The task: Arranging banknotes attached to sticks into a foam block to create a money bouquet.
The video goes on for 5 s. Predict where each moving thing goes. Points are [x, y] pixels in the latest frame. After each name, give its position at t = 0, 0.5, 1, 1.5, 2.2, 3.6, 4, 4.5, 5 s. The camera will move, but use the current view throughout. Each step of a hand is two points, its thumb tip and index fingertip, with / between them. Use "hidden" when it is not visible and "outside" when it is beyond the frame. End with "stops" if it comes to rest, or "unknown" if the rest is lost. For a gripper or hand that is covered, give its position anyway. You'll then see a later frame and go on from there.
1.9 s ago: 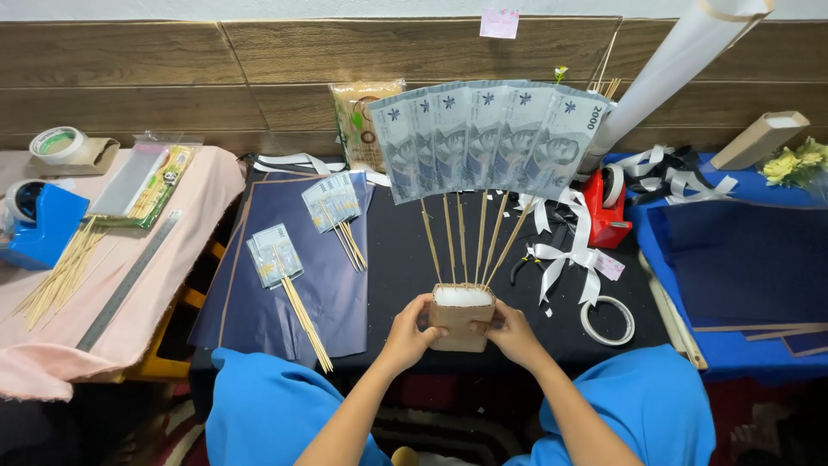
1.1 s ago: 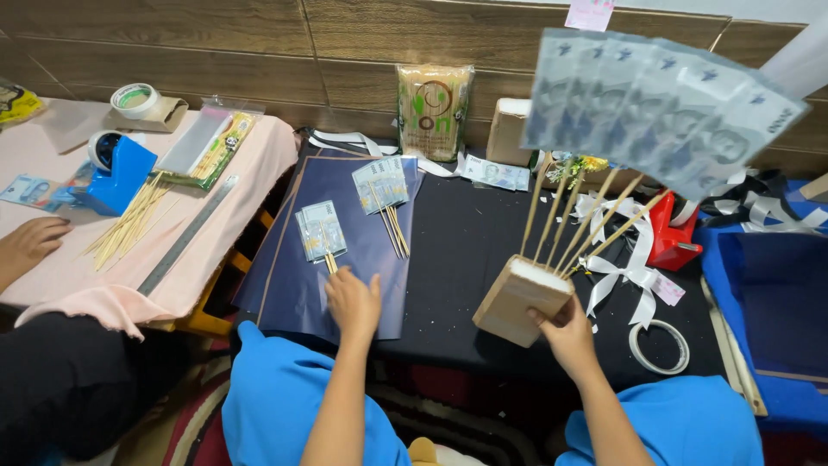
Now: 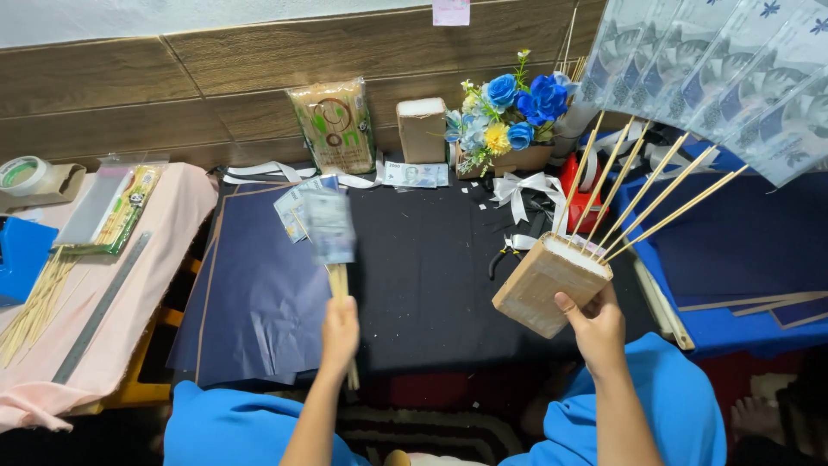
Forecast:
brown-wrapped foam block with banknote fan: [552, 285] [554, 284] [442, 334] [419, 318] stops
bunch of banknotes on long sticks: [335, 259] [468, 250] stops
single 2000 banknote on a stick: hidden hidden hidden hidden [455, 261] [537, 129] [514, 137] [497, 142] [488, 144]
left hand: [347, 300]/[346, 306] [470, 302]/[454, 293] [438, 334]/[427, 297] [411, 319]/[401, 291] [414, 316]/[404, 289] [418, 316]/[409, 284] stops
right hand: [556, 295]/[586, 273] [559, 292]/[588, 270] [449, 343]/[460, 306] [492, 298]/[494, 294] [460, 307]/[468, 307] [486, 220]/[489, 206] [474, 222]/[476, 210] [468, 222]/[468, 211] [465, 226]/[464, 217]

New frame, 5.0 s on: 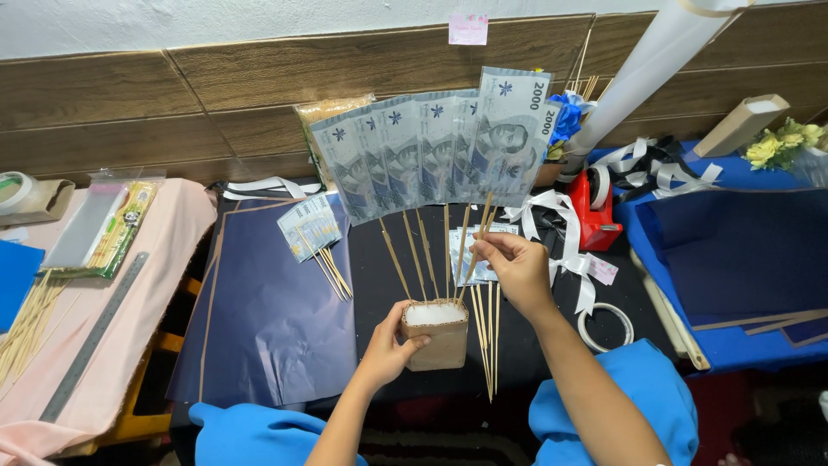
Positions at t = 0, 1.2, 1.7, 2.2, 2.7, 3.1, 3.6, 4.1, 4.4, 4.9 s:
single 2000 banknote on a stick: [502, 163] [483, 184] [486, 188] [481, 198] [483, 201] [481, 204] [478, 206] [484, 215] [495, 202] [526, 168]
right hand: [479, 247]/[478, 236] [468, 266]/[484, 255] [470, 271]/[480, 258] [467, 282]/[479, 271] [466, 283]/[478, 277] [467, 287]/[476, 285] [470, 284]/[476, 275] [468, 283]/[473, 284] [473, 272]/[475, 271] [485, 254]/[490, 247]

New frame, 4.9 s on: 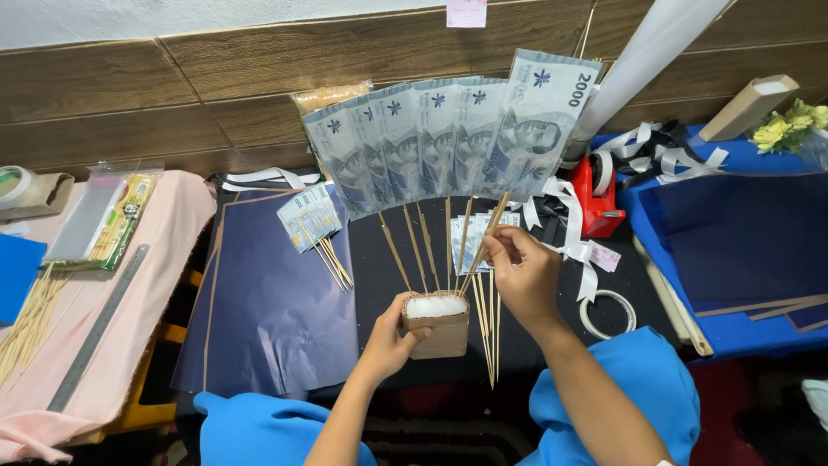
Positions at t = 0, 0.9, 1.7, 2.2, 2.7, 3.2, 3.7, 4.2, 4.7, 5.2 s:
single 2000 banknote on a stick: [528, 153] [517, 157] [509, 171] [504, 179] [501, 185] [490, 199] stops
right hand: [486, 243]/[490, 235] [483, 236]/[485, 240] [477, 252]/[483, 251] [474, 259]/[480, 259] [474, 265]/[478, 264] [467, 274]/[472, 273] stops

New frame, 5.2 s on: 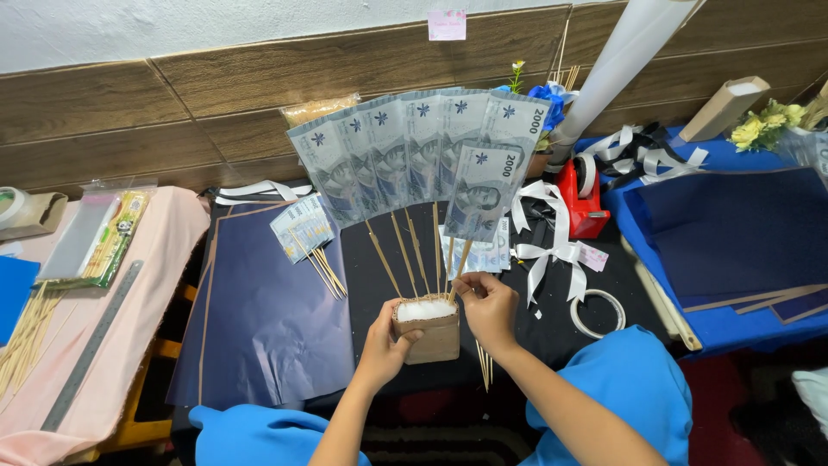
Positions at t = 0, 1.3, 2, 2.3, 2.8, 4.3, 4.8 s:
brown-wrapped foam block with banknote fan: [428, 330] [430, 332] [428, 330] [429, 330] [512, 270] [444, 323] [442, 321]
single 2000 banknote on a stick: [476, 212] [475, 208] [474, 204] [470, 200] [603, 118] [495, 183] [486, 189]
single 2000 banknote on a stick: hidden hidden hidden hidden hidden [373, 282] [361, 267]
left hand: [421, 336]/[410, 304] [423, 339]/[415, 305] [424, 335]/[413, 304] [425, 334]/[413, 302] [470, 332]/[455, 319] [380, 332]/[371, 328] [377, 321]/[372, 319]
right hand: [455, 285]/[461, 284] [456, 281]/[469, 273] [482, 295]/[483, 280] [444, 354]/[448, 308] [519, 283]/[534, 253] [447, 333]/[459, 298] [447, 331]/[459, 298]

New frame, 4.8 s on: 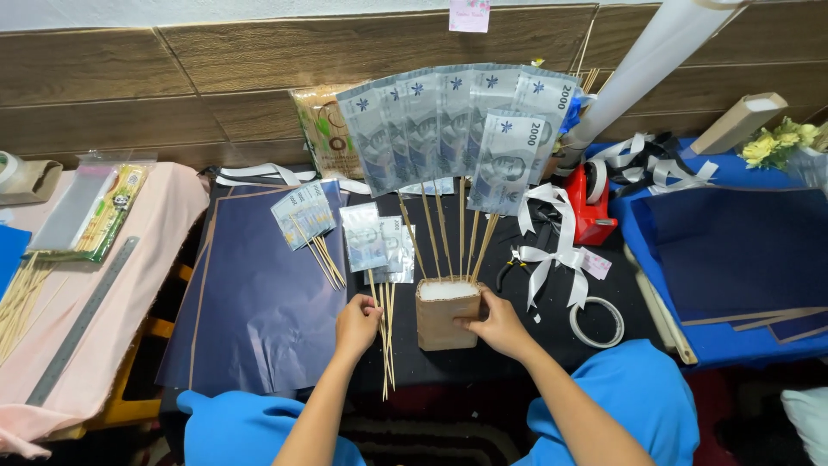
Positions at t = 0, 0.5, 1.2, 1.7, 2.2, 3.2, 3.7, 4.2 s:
single 2000 banknote on a stick: [367, 256] [331, 212] [451, 123] [453, 133] [457, 135] [471, 155] [472, 159] [476, 179]
left hand: [380, 312]/[375, 309] [366, 284]/[360, 277] [463, 213]/[459, 206] [467, 220]/[461, 214] [469, 221]/[463, 214] [475, 234]/[472, 236] [474, 241]/[474, 246] [473, 254]/[476, 261]

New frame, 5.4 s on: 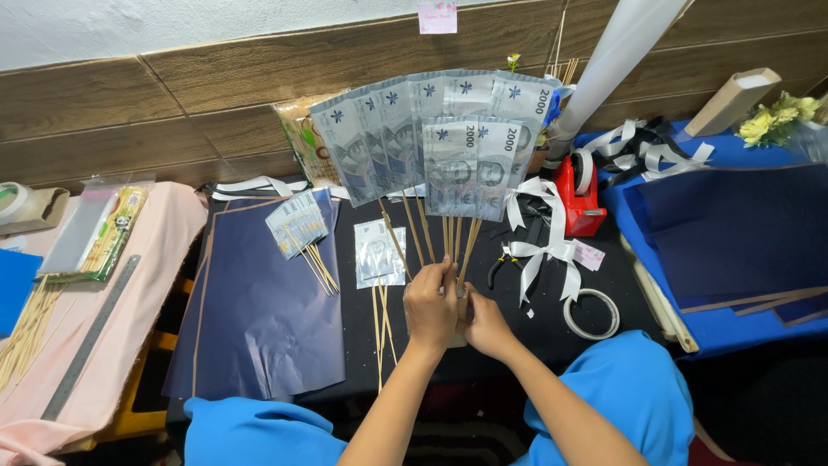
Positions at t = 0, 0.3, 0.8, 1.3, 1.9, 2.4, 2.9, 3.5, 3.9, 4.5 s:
single 2000 banknote on a stick: [449, 192] [446, 192] [443, 192] [442, 193] [444, 194] [445, 194] [445, 192] [450, 193] [450, 184] [447, 145]
left hand: [452, 265]/[452, 270] [455, 264]/[448, 264] [452, 262]/[445, 259] [466, 261]/[459, 261] [466, 259]/[465, 264] [467, 261]/[465, 265] [464, 259]/[450, 259] [452, 249]/[449, 253] [451, 241]/[449, 243] [450, 210]/[449, 213]
right hand: [451, 323]/[457, 308] [453, 324]/[455, 307] [453, 325]/[456, 309] [458, 325]/[454, 310] [461, 323]/[459, 315] [463, 321]/[455, 304] [455, 322]/[456, 305] [448, 325]/[454, 299] [442, 323]/[454, 292] [439, 322]/[459, 285]

